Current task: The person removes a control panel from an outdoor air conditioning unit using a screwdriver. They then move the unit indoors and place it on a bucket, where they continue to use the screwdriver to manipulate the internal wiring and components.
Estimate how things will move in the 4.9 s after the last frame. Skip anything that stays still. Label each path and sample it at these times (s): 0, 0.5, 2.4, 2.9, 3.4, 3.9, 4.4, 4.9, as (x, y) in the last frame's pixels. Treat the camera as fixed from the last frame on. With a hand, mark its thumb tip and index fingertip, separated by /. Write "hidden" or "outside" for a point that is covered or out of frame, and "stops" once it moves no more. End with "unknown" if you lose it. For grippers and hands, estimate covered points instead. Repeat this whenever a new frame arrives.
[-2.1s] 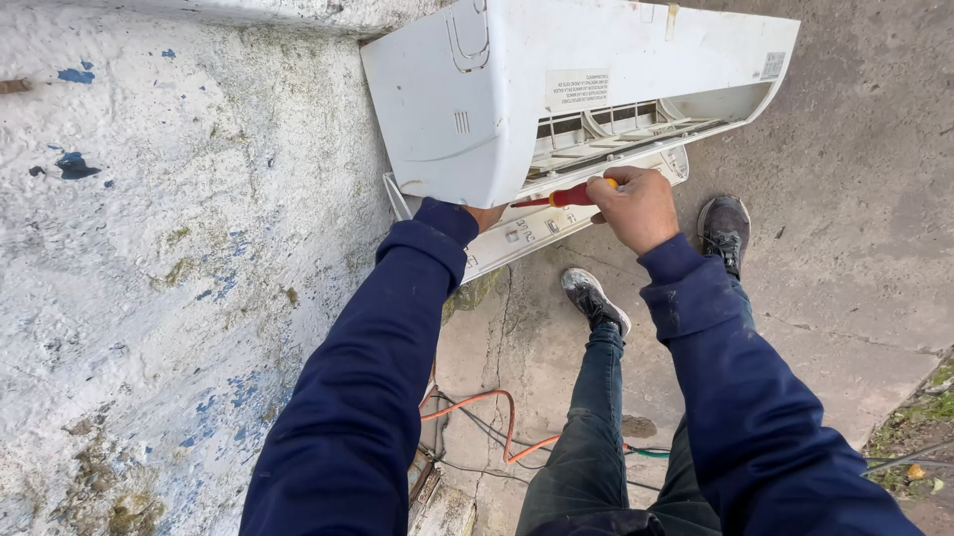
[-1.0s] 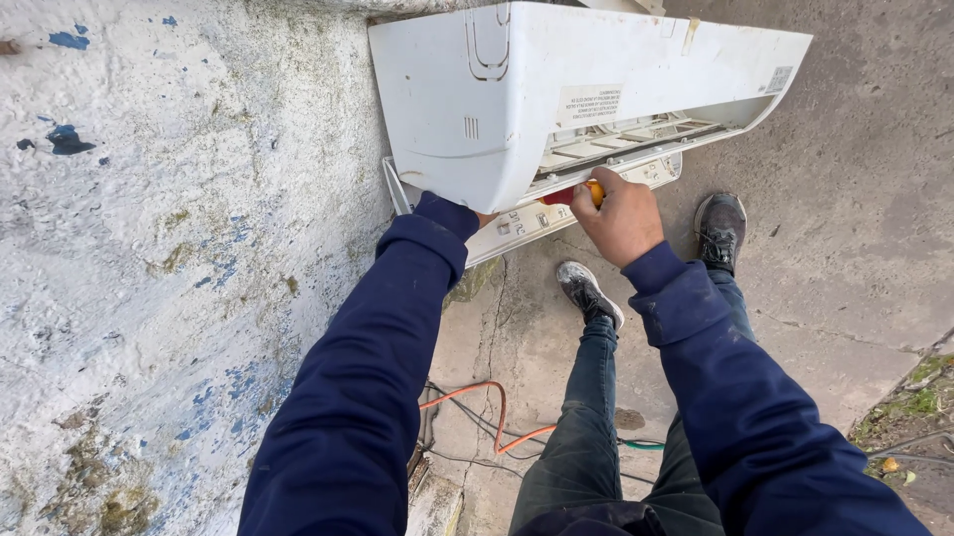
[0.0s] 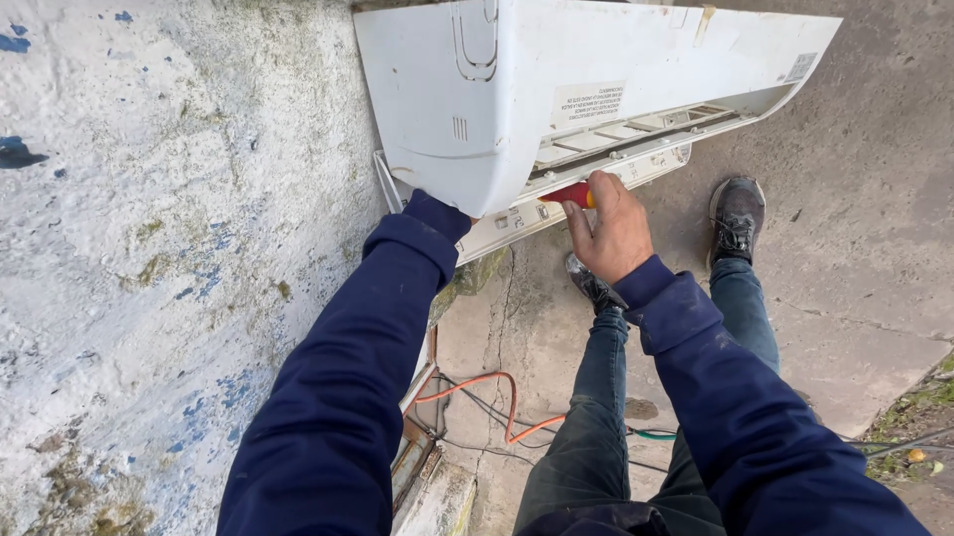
white plastic air conditioner cover: (566, 107) (567, 109) (569, 102) (571, 109) (565, 96) (559, 88) (546, 89) (542, 121)
red and yellow screwdriver: (566, 194) (569, 196) (555, 196) (565, 199) (557, 185) (550, 185) (546, 187) (586, 212)
left hand: (487, 111)/(517, 93) (478, 110)/(512, 94) (455, 105)/(501, 85) (453, 126)/(493, 105) (481, 178)/(484, 152) (491, 172)/(488, 148) stops
right hand: (567, 203)/(588, 184) (554, 206)/(593, 190) (556, 208)/(579, 185) (555, 201)/(579, 180) (555, 196)/(575, 177) (546, 204)/(570, 173) (556, 202)/(573, 171) (607, 193)/(620, 168)

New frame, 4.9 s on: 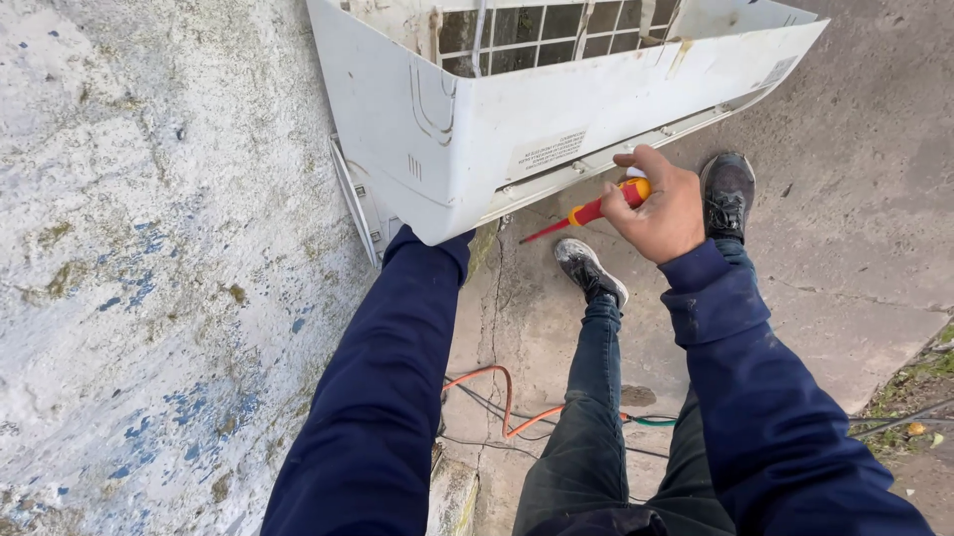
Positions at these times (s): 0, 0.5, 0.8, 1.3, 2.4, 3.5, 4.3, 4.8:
white plastic air conditioner cover: (537, 116) (529, 106) (504, 83) (519, 83) (516, 50) (464, 136) (480, 211) (373, 468)
red and yellow screwdriver: (587, 211) (577, 188) (568, 154) (567, 162) (575, 143) (589, 135) (559, 138) (416, 466)
small control panel board with white cable: hidden hidden hidden hidden (527, 282) outside outside outside
left hand: (489, 170)/(485, 151) (480, 221)/(484, 209) (451, 219)/(454, 219) (399, 129)/(422, 99) (539, 301)/(507, 278) outside outside outside
right hand: (608, 190)/(621, 164) (586, 164)/(605, 133) (580, 124)/(600, 100) (573, 131)/(596, 102) (580, 109)/(601, 71) (610, 78)/(607, 84) (590, 123)/(581, 88) (398, 460)/(421, 465)

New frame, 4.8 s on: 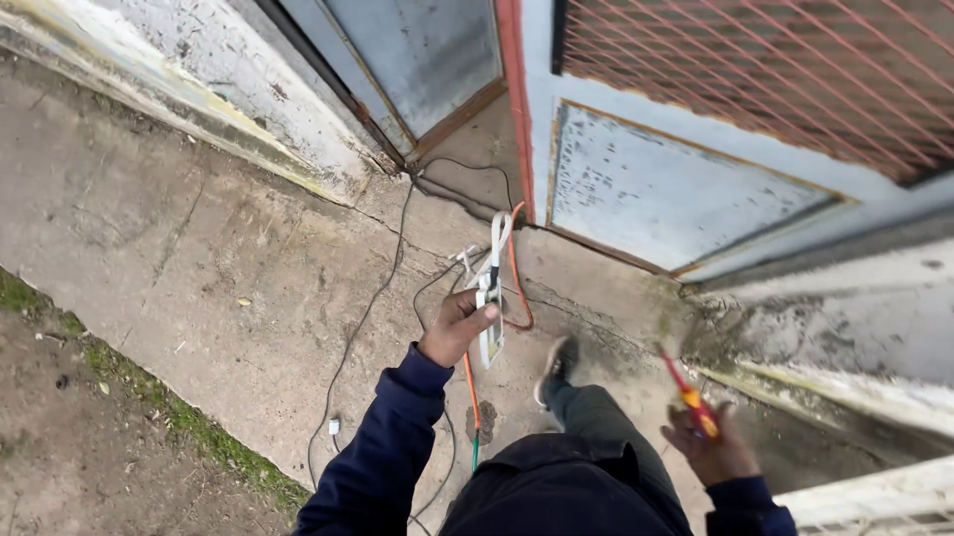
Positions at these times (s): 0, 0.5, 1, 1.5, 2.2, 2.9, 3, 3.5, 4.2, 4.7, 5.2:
red and yellow screwdriver: (692, 399) (459, 125) outside outside outside outside outside outside outside outside outside
small control panel board with white cable: (489, 316) (321, 140) outside outside outside outside outside outside outside outside outside
left hand: (495, 309)/(501, 317) (303, 123)/(350, 145) outside outside outside outside outside outside outside outside outside
right hand: (731, 407)/(690, 403) (440, 143)/(439, 141) outside outside outside outside outside outside outside outside outside

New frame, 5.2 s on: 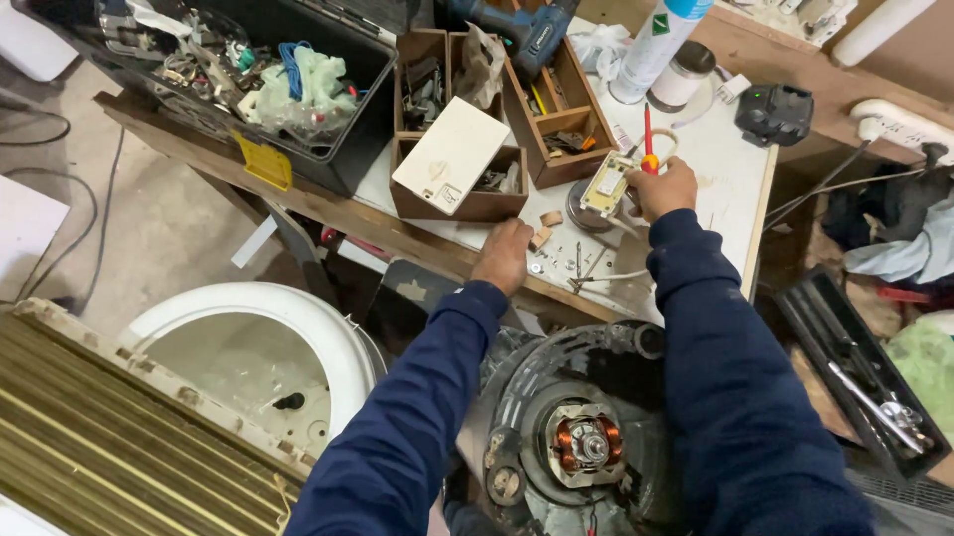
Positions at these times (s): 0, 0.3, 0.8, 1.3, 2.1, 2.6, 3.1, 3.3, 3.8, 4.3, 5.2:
red and yellow screwdriver: (648, 156) (629, 171) (672, 169) (580, 335) outside outside outside outside outside outside outside
small control panel board with white cable: (607, 183) (594, 199) (598, 193) hidden hidden hidden hidden hidden hidden hidden hidden
left hand: (520, 247)/(529, 234) (520, 251)/(532, 230) (491, 273)/(499, 250) outside outside outside outside outside/(72, 527) outside/(30, 521) outside outside
right hand: (627, 172)/(647, 175) (613, 189)/(642, 185) (656, 180)/(699, 173) unknown

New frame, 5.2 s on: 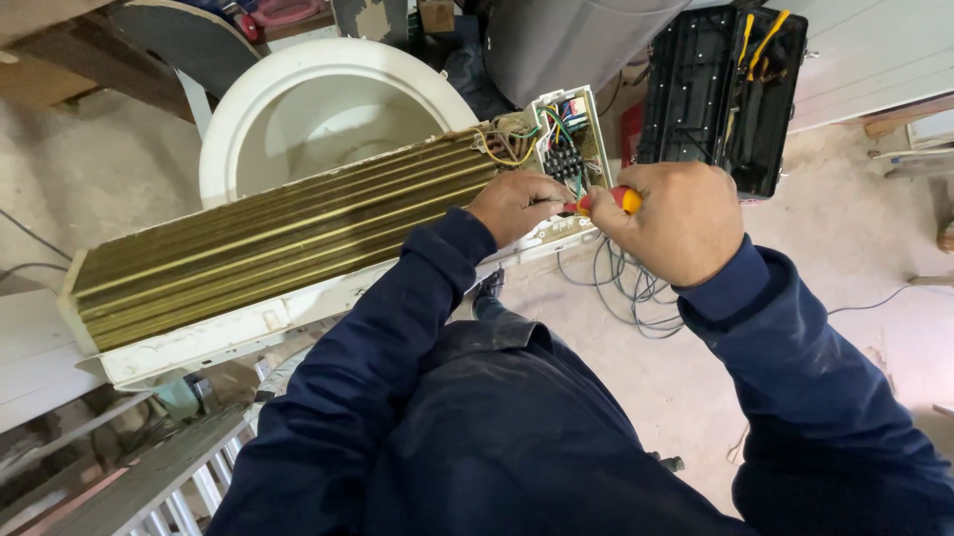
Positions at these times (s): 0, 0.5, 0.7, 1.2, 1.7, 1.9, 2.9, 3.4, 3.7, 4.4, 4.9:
red and yellow screwdriver: (599, 203) (604, 209) (604, 203) (589, 207) (603, 188) (607, 176) hidden (598, 189) (596, 187) (591, 180) (614, 195)
left hand: (561, 211)/(566, 204) (588, 227)/(603, 203) (596, 224)/(595, 203) (585, 229)/(589, 199) (601, 220)/(589, 195) (604, 208)/(589, 186) (599, 210)/(598, 170) (595, 219)/(598, 176) (603, 215)/(588, 183) (607, 222)/(609, 172) (569, 229)/(548, 189)
right hand: (589, 197)/(617, 197) (588, 215)/(594, 186) (591, 218)/(593, 185) (581, 220)/(580, 186) (586, 214)/(588, 168) (573, 203)/(610, 156) (576, 198)/(583, 158) (585, 204)/(591, 169) (572, 204)/(588, 160) (585, 205)/(604, 137) (602, 203)/(613, 147)

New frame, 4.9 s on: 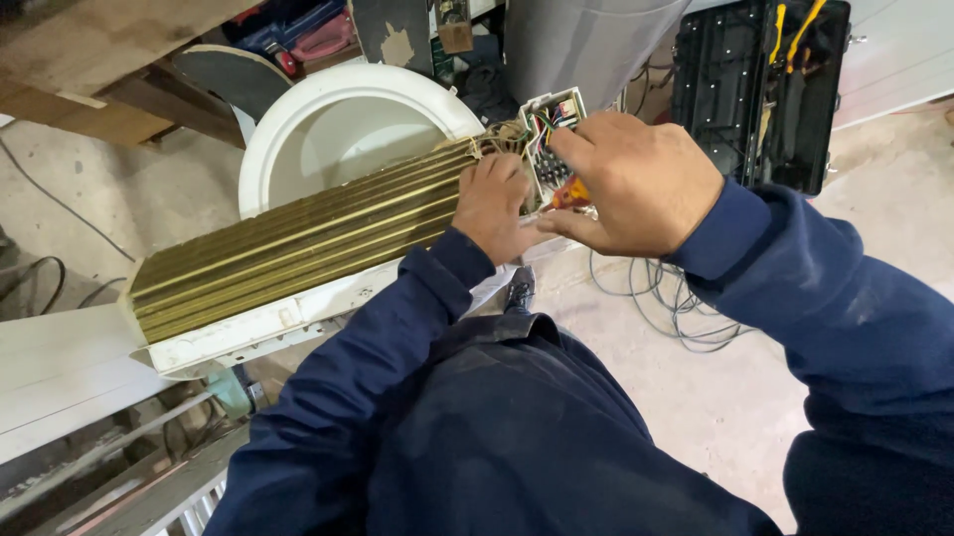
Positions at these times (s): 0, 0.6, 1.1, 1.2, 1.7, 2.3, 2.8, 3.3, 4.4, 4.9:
red and yellow screwdriver: (566, 197) (569, 189) (570, 182) (574, 184) (571, 187) (585, 196) (595, 182) (629, 161) (662, 165) (634, 96)
yellow-green ground wire: (499, 149) (499, 149) (499, 149) (499, 149) (499, 149) (499, 149) (499, 149) (499, 149) (473, 133) (508, 204)
left hand: (556, 234)/(534, 196) (555, 223)/(538, 195) (547, 217)/(537, 198) (548, 216)/(538, 197) (551, 214)/(539, 190) (558, 217)/(536, 195) (563, 223)/(536, 197) (535, 212)/(534, 195) (445, 116)/(430, 123) (498, 216)/(482, 215)
right hand: (556, 204)/(561, 151) (562, 206)/(569, 151) (573, 193)/(596, 163) (574, 198)/(583, 158) (569, 201)/(587, 168) (572, 221)/(594, 162) (588, 200)/(614, 163) (644, 177)/(682, 134) (708, 169)/(751, 183) (678, 73)/(701, 72)

